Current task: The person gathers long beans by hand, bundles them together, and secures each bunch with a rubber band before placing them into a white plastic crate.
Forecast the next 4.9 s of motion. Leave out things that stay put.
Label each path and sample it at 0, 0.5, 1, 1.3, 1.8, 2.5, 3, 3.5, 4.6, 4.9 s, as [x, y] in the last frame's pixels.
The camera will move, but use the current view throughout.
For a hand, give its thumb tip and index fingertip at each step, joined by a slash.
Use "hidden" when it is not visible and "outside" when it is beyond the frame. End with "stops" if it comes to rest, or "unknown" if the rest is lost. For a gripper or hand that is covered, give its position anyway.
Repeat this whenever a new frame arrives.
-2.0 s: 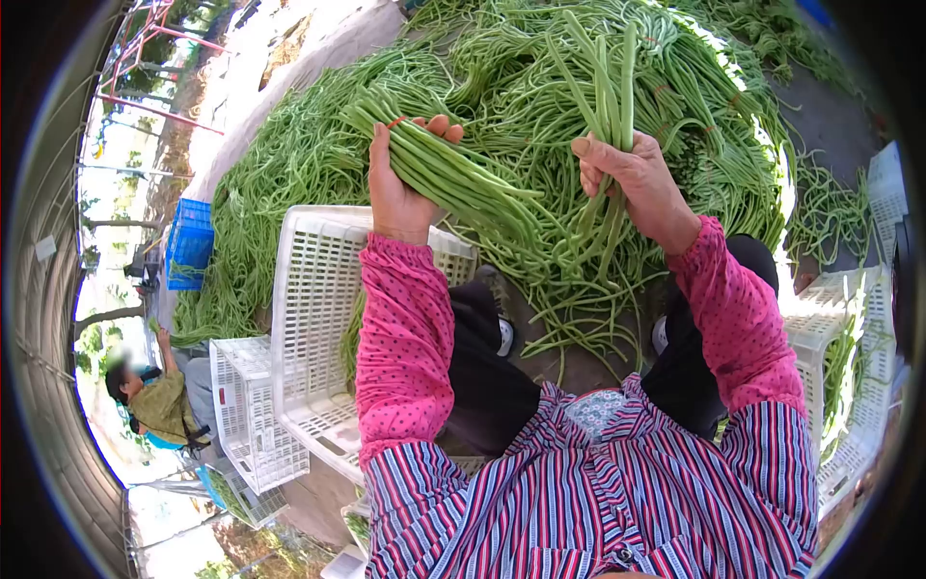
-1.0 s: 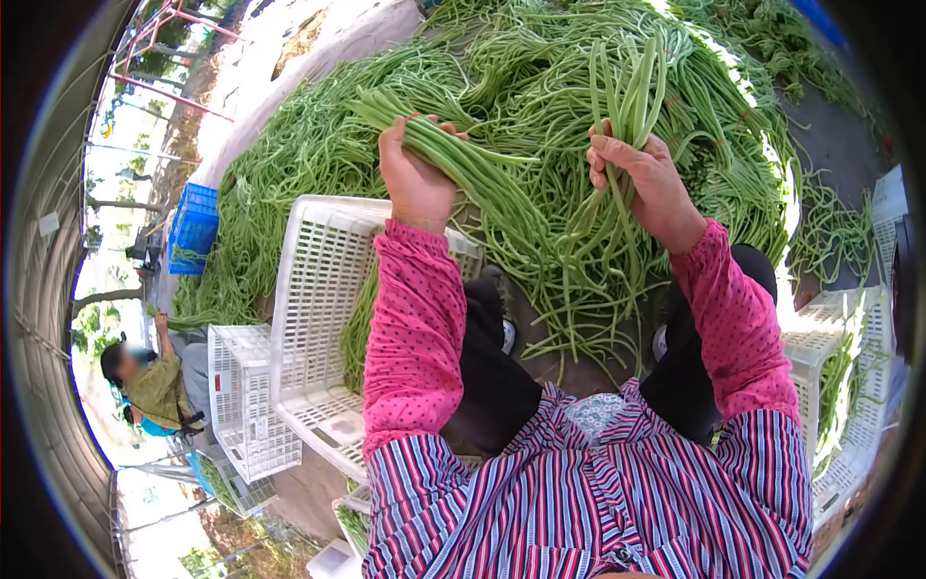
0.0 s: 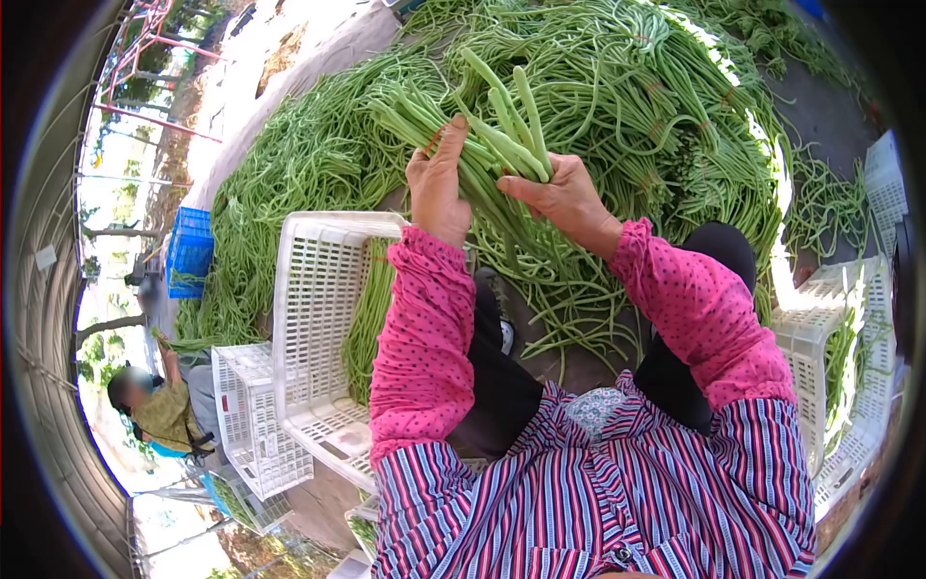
banded bundle of long beans: [466, 166] [481, 164] [482, 173] [496, 191] [518, 200] [490, 201] [532, 189] [544, 208] [517, 198] [524, 185]
handful of loose long beans: [530, 162] [539, 158] [534, 155] [531, 177] [524, 208] [825, 161] hidden hidden hidden hidden
left hand: [456, 120]/[454, 123] [491, 135]/[495, 129] [488, 141]/[499, 137] [480, 141]/[494, 153] [460, 145]/[480, 161] [415, 131]/[440, 130] [459, 117]/[493, 116] [437, 92]/[509, 101] [492, 113]/[485, 114] [522, 114]/[487, 113]
right hand: [501, 183]/[500, 179] [517, 176]/[512, 175] [516, 182]/[527, 197] [516, 197]/[528, 214] [520, 231]/[533, 242] [854, 97]/[840, 92] unknown

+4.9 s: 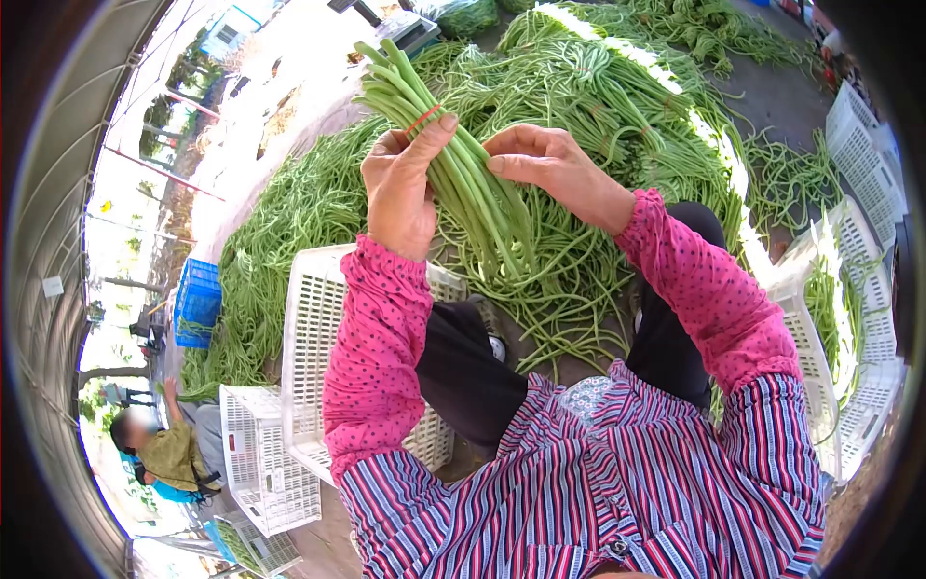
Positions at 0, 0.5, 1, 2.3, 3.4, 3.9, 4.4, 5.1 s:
banded bundle of long beans: [460, 166] [491, 167] [459, 167] [504, 141] [395, 150] [372, 159] [428, 197] [436, 168]
single long bean: hidden hidden hidden hidden [452, 193] [433, 205] [490, 241] [492, 221]
left hand: [446, 118]/[433, 126] [425, 126]/[426, 127] [483, 155]/[485, 135] [506, 256]/[515, 217] [343, 117]/[376, 92] [318, 135]/[363, 111] [357, 148]/[375, 152] [410, 116]/[450, 123]
right hand: [490, 164]/[486, 156] [453, 156]/[451, 146] [400, 130]/[414, 129] [545, 31]/[539, 21] [468, 235]/[476, 229] [457, 211]/[453, 222] [507, 252]/[503, 268] [495, 228]/[498, 239]

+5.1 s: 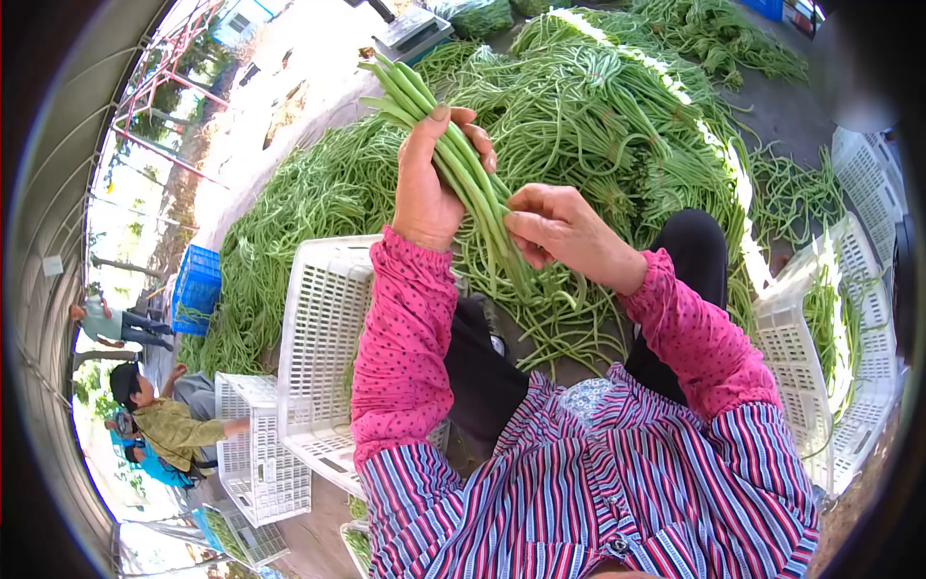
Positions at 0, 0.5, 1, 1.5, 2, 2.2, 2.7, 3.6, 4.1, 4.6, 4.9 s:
banded bundle of long beans: [456, 162] [464, 187] [421, 170] [495, 173] [573, 198] [582, 240] [524, 212] [497, 227] [496, 128] [362, 306] [332, 353]
single long bean: [506, 217] [530, 250] [760, 172] hidden hidden hidden hidden hidden hidden hidden hidden
left hand: [434, 109]/[472, 119] [390, 121]/[406, 133] [374, 126]/[392, 119] [477, 125]/[490, 121] [612, 170]/[602, 172] [611, 187]/[602, 181] [561, 160]/[537, 134] [540, 208]/[532, 189] [499, 185]/[482, 161] [228, 345]/[217, 339] [339, 400]/[329, 395]
right hand: [510, 223]/[511, 235] [541, 264]/[537, 262] unknown

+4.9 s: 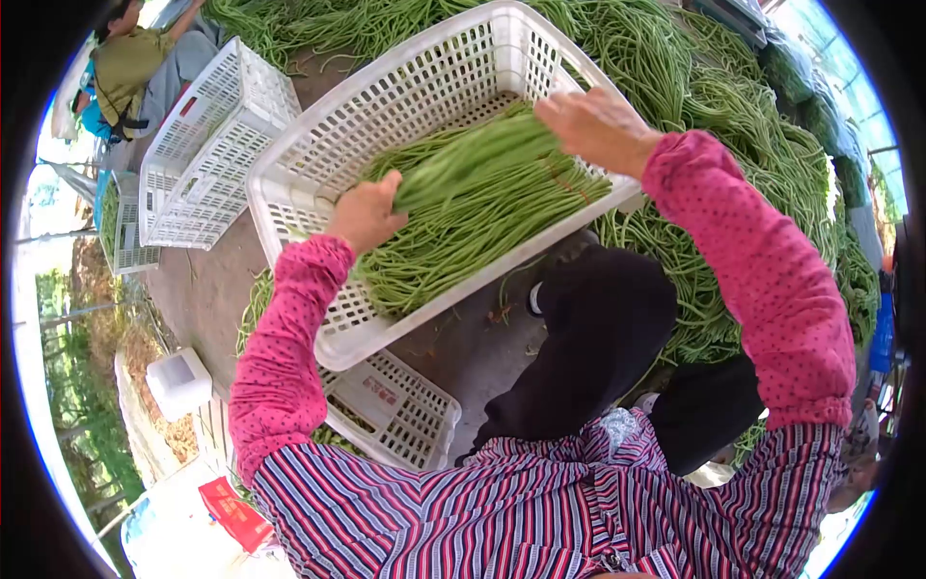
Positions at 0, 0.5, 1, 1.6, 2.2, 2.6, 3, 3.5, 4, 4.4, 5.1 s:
banded bundle of long beans: [466, 162] [460, 113] [453, 127] hidden hidden hidden hidden hidden hidden hidden hidden
banded bundle of long beans: hidden hidden hidden [813, 237] [804, 245] [824, 294] [770, 434] [833, 445] [827, 333] [839, 314] [838, 314]
left hand: [399, 217]/[390, 196] [409, 155]/[402, 130] [411, 157]/[402, 146] [570, 132]/[554, 117] [646, 209]/[638, 173] [624, 203]/[632, 180] [731, 394]/[796, 351] [783, 433]/[816, 389] [826, 280]/[813, 278] [827, 217]/[825, 235] [835, 249]/[823, 259]
right hand: [559, 125]/[557, 116] [526, 81]/[514, 70] [624, 152]/[621, 133] [674, 156]/[694, 133] [817, 258]/[829, 273] [806, 326]/[812, 323] [755, 410]/[742, 408] [825, 418]/[795, 425] [818, 334]/[814, 326] [805, 311]/[804, 307] [828, 313]/[814, 317]

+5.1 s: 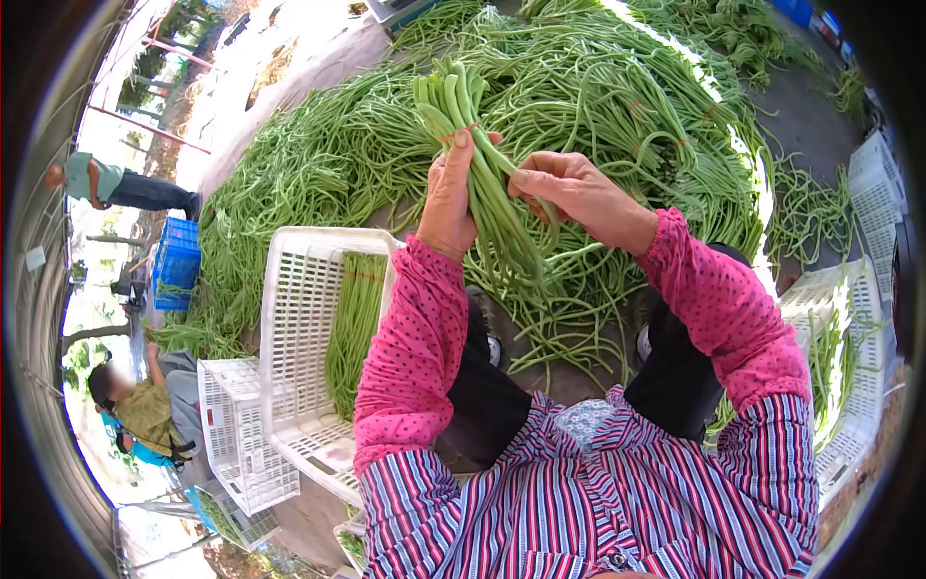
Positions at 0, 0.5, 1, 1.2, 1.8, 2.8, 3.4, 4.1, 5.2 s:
banded bundle of long beans: [482, 181] [451, 192] [470, 162] [470, 168] [437, 180] [484, 183] [491, 124] [498, 176] [502, 185]
few loose long beans: [521, 181] [503, 235] [495, 162] [512, 159] [598, 162] [580, 139] [530, 160] [571, 143] [564, 157]
left hand: [452, 132]/[489, 133] [384, 137]/[418, 133] [421, 115]/[477, 116] [427, 116]/[474, 120] [357, 132]/[422, 109] [454, 144]/[470, 128] [516, 115]/[490, 97] [477, 121]/[485, 122] [465, 133]/[478, 118]
right hand: [516, 172]/[519, 193] [531, 250]/[542, 274] [499, 195]/[513, 177] [506, 184]/[512, 173] [557, 161]/[559, 189] [560, 155]/[558, 167] [511, 187]/[532, 152] [540, 148]/[548, 159] [543, 166]/[541, 187]

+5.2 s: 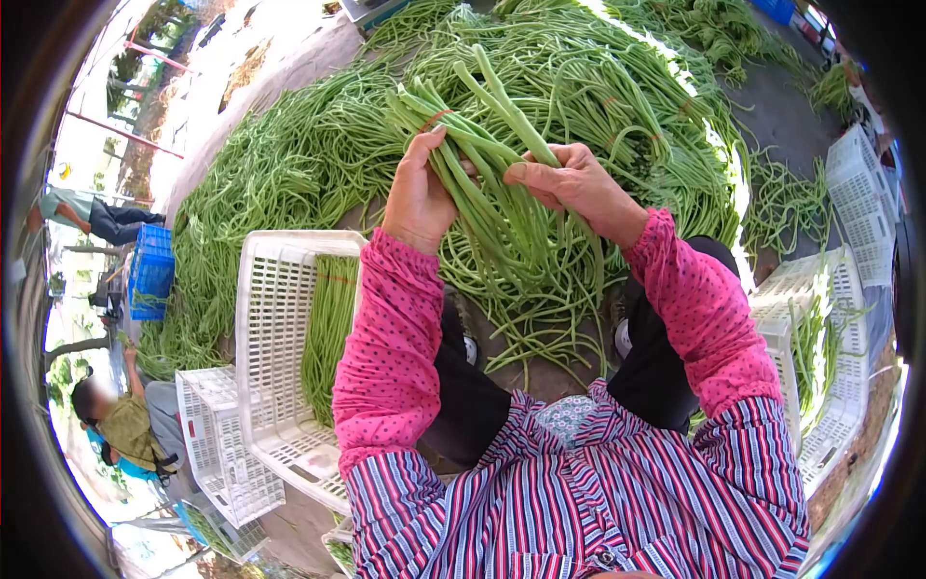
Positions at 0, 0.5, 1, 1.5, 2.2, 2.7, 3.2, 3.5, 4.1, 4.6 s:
banded bundle of long beans: [475, 181] [479, 160] [482, 187] [451, 179] [475, 182] [493, 153] [517, 196] [495, 193] [515, 184] [554, 224]
few loose long beans: [538, 152] [528, 150] [536, 192] [574, 206] [525, 206] [551, 118] [692, 122] [870, 221] hidden hidden
left hand: [437, 129]/[450, 114] [445, 120]/[462, 105] [443, 130]/[464, 126] [357, 125]/[389, 113] [417, 127]/[445, 120] [482, 128]/[485, 121] [501, 144]/[507, 140] [438, 139]/[470, 126] [442, 98]/[475, 69] [472, 119]/[507, 77]
right hand: [517, 161]/[515, 183] [507, 166]/[492, 163] [526, 209]/[527, 215] [559, 219]/[564, 234] [518, 225]/[507, 220] [516, 134]/[529, 129] [790, 26]/[785, 28] unknown

